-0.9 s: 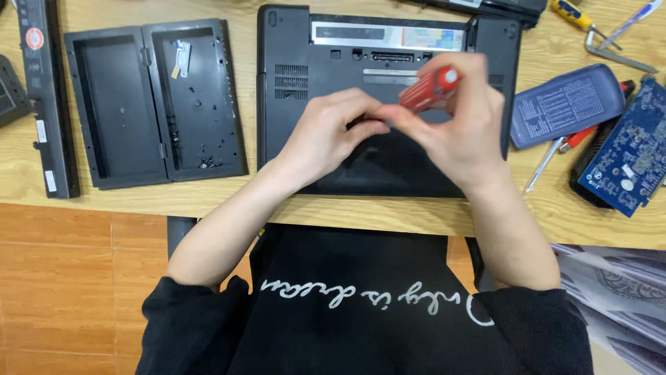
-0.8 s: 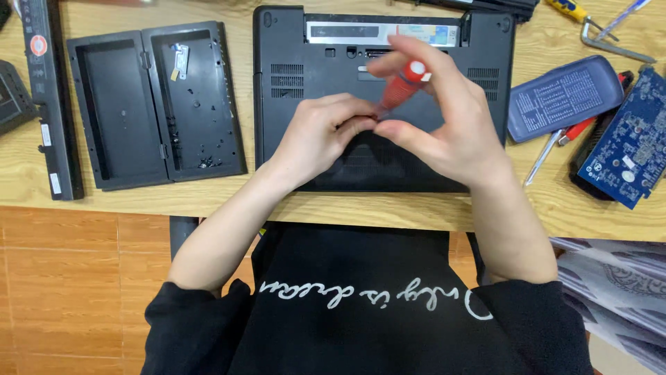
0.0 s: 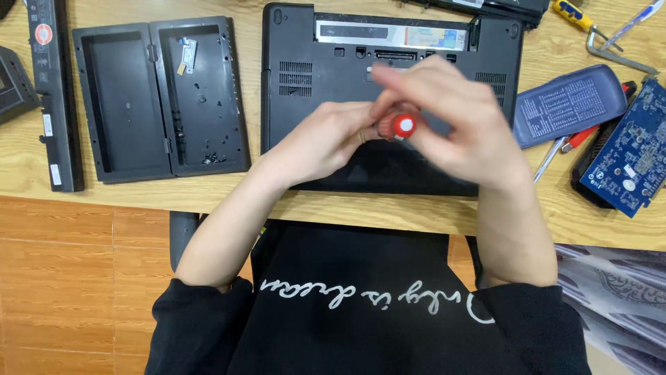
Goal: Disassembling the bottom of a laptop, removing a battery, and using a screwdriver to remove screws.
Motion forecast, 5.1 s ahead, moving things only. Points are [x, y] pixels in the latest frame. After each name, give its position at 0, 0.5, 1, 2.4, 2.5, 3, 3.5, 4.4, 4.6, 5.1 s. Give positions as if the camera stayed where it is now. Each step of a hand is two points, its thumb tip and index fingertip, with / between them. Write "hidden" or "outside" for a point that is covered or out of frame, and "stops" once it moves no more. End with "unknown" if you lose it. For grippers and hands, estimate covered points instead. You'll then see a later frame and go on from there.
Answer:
red-handled screwdriver: [394, 126] [409, 101] [410, 113] [406, 108] [400, 107] [398, 104] [407, 103] [115, 85] [145, 71] [131, 74]
black laptop: [390, 100] [390, 100] [390, 100] [390, 100] [390, 100] [390, 100] [390, 100] [390, 100] [390, 100] [403, 126]
left hand: [373, 131]/[390, 111] [401, 132]/[387, 91] [403, 141]/[395, 95] [397, 136]/[396, 100] [395, 134]/[397, 102] [403, 137]/[397, 95] [408, 133]/[400, 91] [139, 70]/[121, 62] [157, 81]/[139, 71] [338, 73]/[318, 25]
right hand: [409, 119]/[385, 74] [390, 130]/[422, 59] [376, 142]/[398, 80] [385, 131]/[429, 74] [389, 136]/[425, 65] [381, 127]/[422, 82] [397, 118]/[436, 94] unknown

